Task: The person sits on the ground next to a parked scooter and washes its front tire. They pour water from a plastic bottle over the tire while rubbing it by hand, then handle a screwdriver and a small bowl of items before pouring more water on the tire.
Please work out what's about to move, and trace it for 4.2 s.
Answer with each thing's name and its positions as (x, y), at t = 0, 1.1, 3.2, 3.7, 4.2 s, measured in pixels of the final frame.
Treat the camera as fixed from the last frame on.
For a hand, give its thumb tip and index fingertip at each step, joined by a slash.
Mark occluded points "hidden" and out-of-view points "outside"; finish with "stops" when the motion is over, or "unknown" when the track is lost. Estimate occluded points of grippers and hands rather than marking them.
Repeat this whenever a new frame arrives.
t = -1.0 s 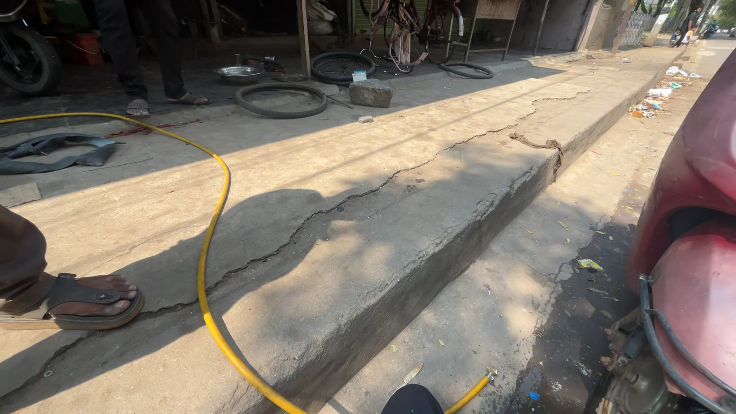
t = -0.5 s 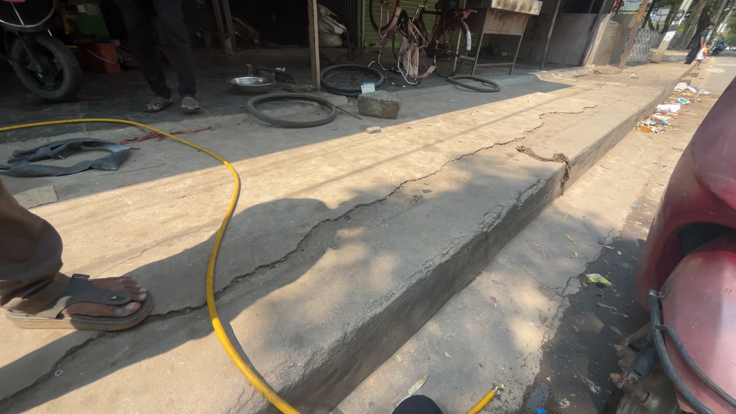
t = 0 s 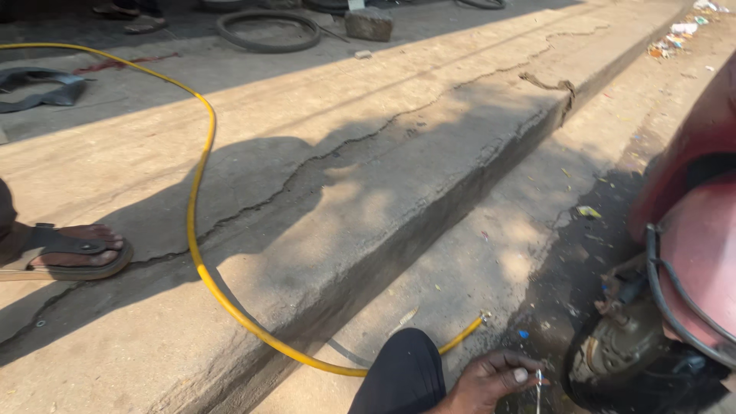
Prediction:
blue T-handle tire plug tool: (538, 397) outside hidden hidden outside
left hand: (525, 364)/(534, 356) outside unknown

